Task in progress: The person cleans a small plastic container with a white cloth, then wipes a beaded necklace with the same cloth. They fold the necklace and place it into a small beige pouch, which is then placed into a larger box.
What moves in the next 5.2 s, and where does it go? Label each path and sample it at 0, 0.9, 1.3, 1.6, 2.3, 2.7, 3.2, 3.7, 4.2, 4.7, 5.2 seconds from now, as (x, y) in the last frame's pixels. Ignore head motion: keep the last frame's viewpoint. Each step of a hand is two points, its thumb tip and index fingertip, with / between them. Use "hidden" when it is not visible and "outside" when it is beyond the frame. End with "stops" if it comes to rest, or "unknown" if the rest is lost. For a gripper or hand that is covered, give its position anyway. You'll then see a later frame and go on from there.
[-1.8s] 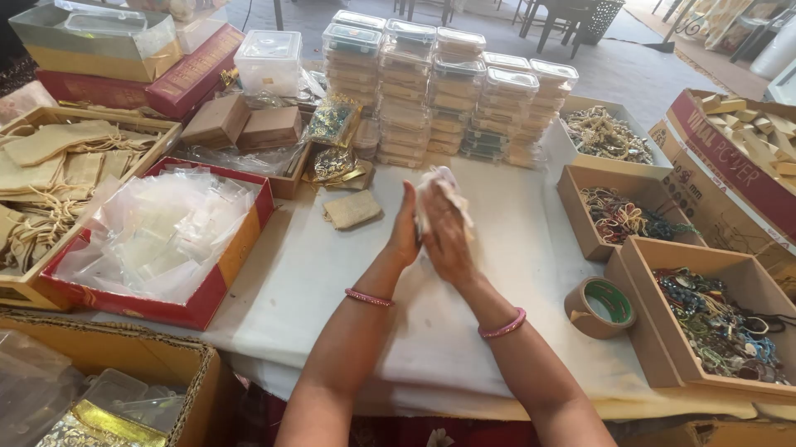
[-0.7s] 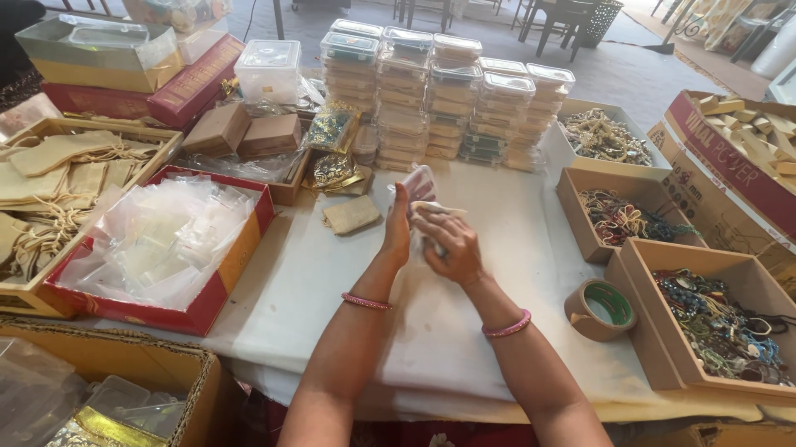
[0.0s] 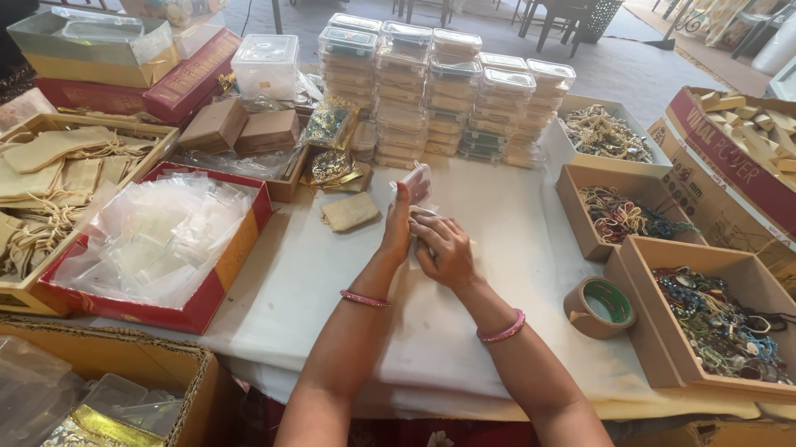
small clear plastic container with hinged lid: (415, 190) (430, 209) (428, 213) (428, 195) (431, 207) (423, 189) (430, 188) (443, 206) (386, 191) (407, 184) (441, 197)
white cloth: (425, 217) (445, 200) (450, 199) (438, 212) (460, 201) (444, 214) (449, 211) (460, 214) (414, 237) (439, 200) (464, 204)
left hand: (397, 184)/(422, 182) (417, 192)/(440, 184) (415, 190)/(441, 193) (398, 184)/(437, 182) (412, 187)/(444, 188) (392, 178)/(426, 169) (402, 182)/(436, 176) (465, 233)/(450, 196) (401, 183)/(383, 174) (416, 186)/(425, 185) (440, 201)/(456, 192)
right hand: (421, 239)/(412, 223) (449, 211)/(444, 192) (447, 213)/(439, 196) (423, 227)/(417, 213) (446, 208)/(441, 193) (431, 233)/(422, 221) (423, 225)/(421, 211) (464, 204)/(465, 195) (426, 214)/(413, 196) (436, 214)/(440, 187) (475, 199)/(474, 184)

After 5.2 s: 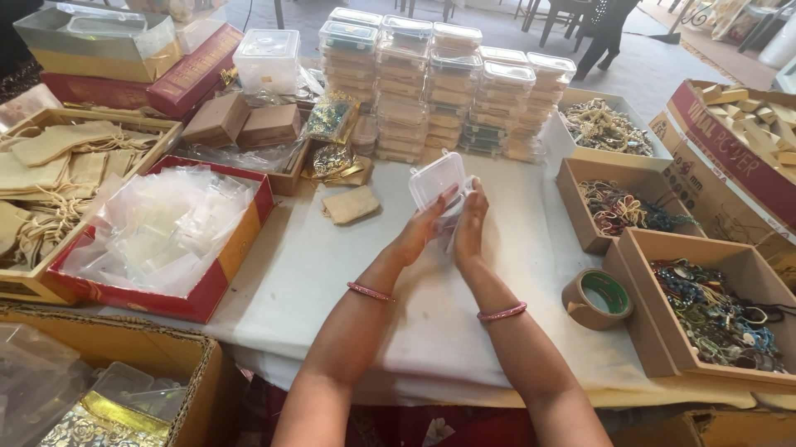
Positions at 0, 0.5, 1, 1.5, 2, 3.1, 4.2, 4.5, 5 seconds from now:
small clear plastic container with hinged lid: (442, 192) (420, 186) (442, 190) (433, 188) (432, 196) (451, 198) (433, 191) (432, 189) (417, 220)
white cloth: (465, 199) (455, 198) (439, 209) (425, 216) (437, 231) hidden (455, 189) (440, 203) (477, 199)
left hand: (440, 196)/(456, 187) (427, 192)/(393, 182) (426, 188)/(422, 171) (413, 184)/(425, 169) (437, 206)/(425, 172) (451, 208)/(440, 195) (427, 190)/(435, 189) (413, 188)/(428, 186) (369, 190)/(364, 172)
right hand: (475, 194)/(475, 179) (441, 201)/(454, 187) (453, 199)/(439, 203) (414, 230)/(428, 196) (412, 232)/(429, 226) (428, 233)/(427, 215) (445, 206)/(453, 189) (432, 219)/(437, 209) (476, 202)/(476, 193)

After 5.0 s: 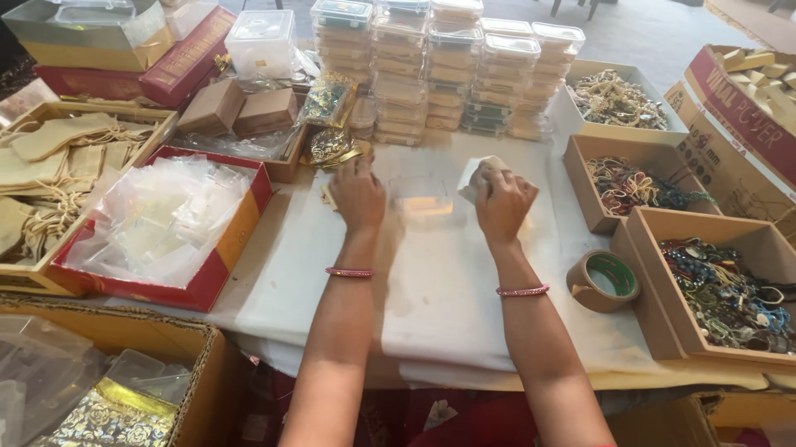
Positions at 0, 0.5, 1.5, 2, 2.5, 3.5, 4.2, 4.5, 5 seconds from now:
small clear plastic container with hinged lid: (423, 199) (423, 199) (423, 199) (423, 199) (423, 199) (423, 199) (416, 215) (416, 221) (422, 212)
white cloth: (485, 180) (511, 204) stops
small beige pouch: (338, 192) (357, 188) (420, 205) (422, 207) (422, 208) (421, 223) (417, 222) (417, 222) (424, 213)
left hand: (373, 173)/(367, 155) (361, 190)/(336, 158) (419, 196)/(416, 181) (417, 212)/(406, 193) (419, 208)/(405, 194) (409, 209)/(392, 183) (401, 182)/(403, 190) (411, 230)/(393, 217) (418, 220)/(401, 201)
right hand: (484, 184)/(484, 174) (432, 205)/(430, 201) (431, 204)/(444, 192) (434, 211)/(439, 199) (428, 212)/(442, 194) (439, 209)/(441, 206) (457, 186)/(434, 189) (431, 216)/(436, 220) (433, 228)/(432, 202)

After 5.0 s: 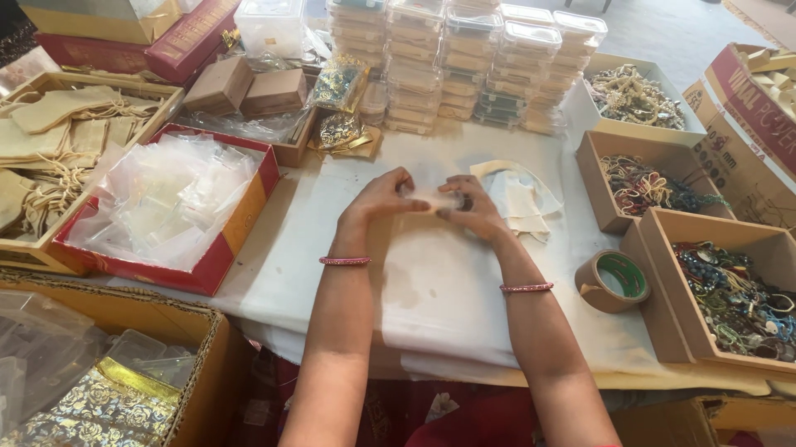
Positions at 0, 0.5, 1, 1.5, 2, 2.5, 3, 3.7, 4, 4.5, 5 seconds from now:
small clear plastic container with hinged lid: (432, 202) (434, 192) (445, 185) (447, 192) (447, 193) (426, 195) (441, 199) (444, 197) (446, 198) (450, 201) (403, 180)
white cloth: (520, 197) (520, 197) (520, 197) (516, 195) (503, 188) (450, 189) (473, 180) (474, 176) (455, 183) (477, 172) (426, 187)
small beige pouch: (432, 204) (433, 195) (445, 188) (447, 195) (447, 195) hidden hidden hidden hidden (449, 207) (449, 188)
left hand: (425, 211)/(409, 191) (425, 207)/(429, 172) (440, 196)/(442, 164) (442, 195)/(443, 176) (443, 189)/(438, 166) (422, 173)/(420, 172) (446, 181)/(435, 182) (446, 180)/(438, 175) (422, 162)/(419, 167) (459, 182)/(448, 162) (394, 150)/(384, 145)
right hand: (440, 219)/(440, 193) (442, 201)/(453, 171) (448, 192)/(456, 175) (494, 177)/(508, 156) (496, 199)/(483, 184) (420, 196)/(424, 172) (449, 181)/(467, 161) (452, 183)/(465, 162) (421, 193)/(429, 163) (469, 166)/(477, 147) (429, 182)/(426, 157)

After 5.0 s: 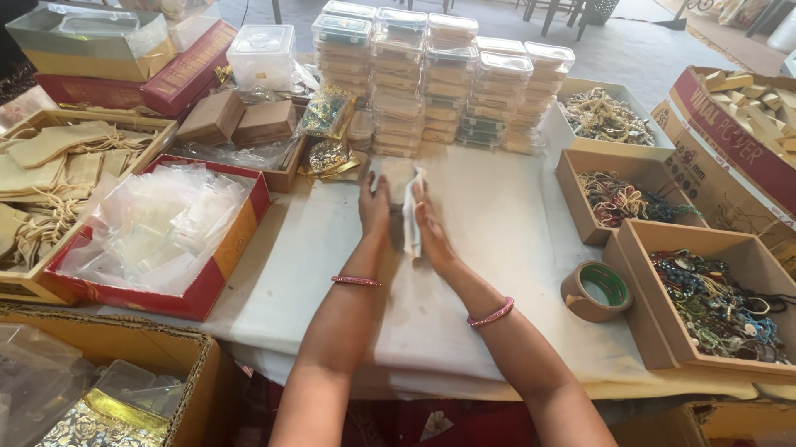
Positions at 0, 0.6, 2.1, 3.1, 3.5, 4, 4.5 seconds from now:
small clear plastic container with hinged lid: (392, 205) (434, 190) (430, 206) hidden hidden hidden (432, 209)
white cloth: (413, 211) (458, 177) (451, 184) (436, 190) (429, 191) (434, 193) (443, 193)
small beige pouch: (436, 211) (435, 188) hidden hidden hidden hidden hidden
left hand: (382, 176)/(372, 172) (427, 194)/(403, 179) (424, 194)/(435, 177) (396, 175)/(410, 178) (397, 175)/(408, 184) (402, 177)/(410, 182) (421, 185)/(433, 193)
right hand: (416, 207)/(413, 182) (448, 191)/(465, 176) (443, 202)/(462, 166) (407, 222)/(410, 190) (408, 230)/(406, 194) (411, 222)/(415, 190) (467, 185)/(452, 171)

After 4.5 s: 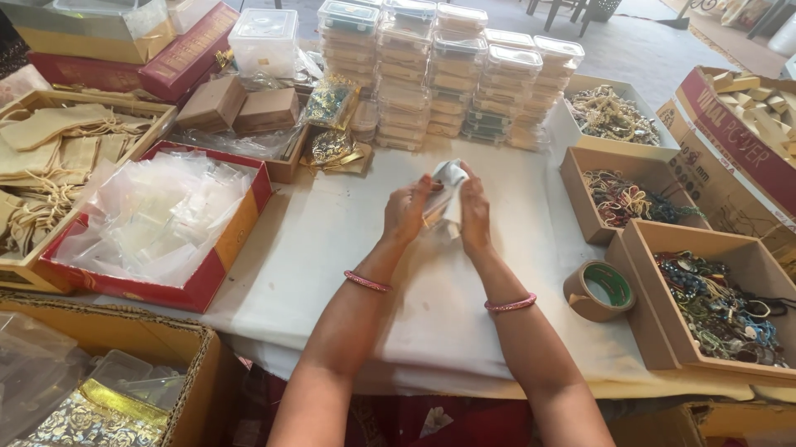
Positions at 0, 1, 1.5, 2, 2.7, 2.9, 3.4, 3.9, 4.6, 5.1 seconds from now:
small clear plastic container with hinged lid: (438, 202) (446, 204) (452, 207) (423, 186) (436, 186) (427, 186) (436, 199) (391, 169) (395, 169) (398, 181)
white cloth: (450, 186) (466, 195) (461, 207) (437, 225) (448, 212) (440, 215) (454, 185) (409, 193) (416, 201) (425, 189)
small beige pouch: hidden (447, 210) (452, 212) (445, 205) (434, 195) (426, 192) hidden hidden hidden hidden
left hand: (427, 178)/(439, 186) (450, 200)/(442, 171) (465, 207)/(453, 165) (427, 180)/(413, 152) (435, 179)/(431, 156) (425, 177)/(417, 149) (432, 181)/(439, 172) (377, 165)/(405, 161) (383, 164)/(412, 159) (390, 168)/(381, 167)
right hand: (474, 178)/(458, 164) (500, 182)/(460, 172) (475, 188)/(446, 181) (442, 191)/(421, 199) (452, 190)/(446, 181) (440, 193)/(433, 185) (442, 195)/(463, 167) (403, 223)/(399, 192) (409, 224)/(412, 186) (436, 204)/(441, 176)

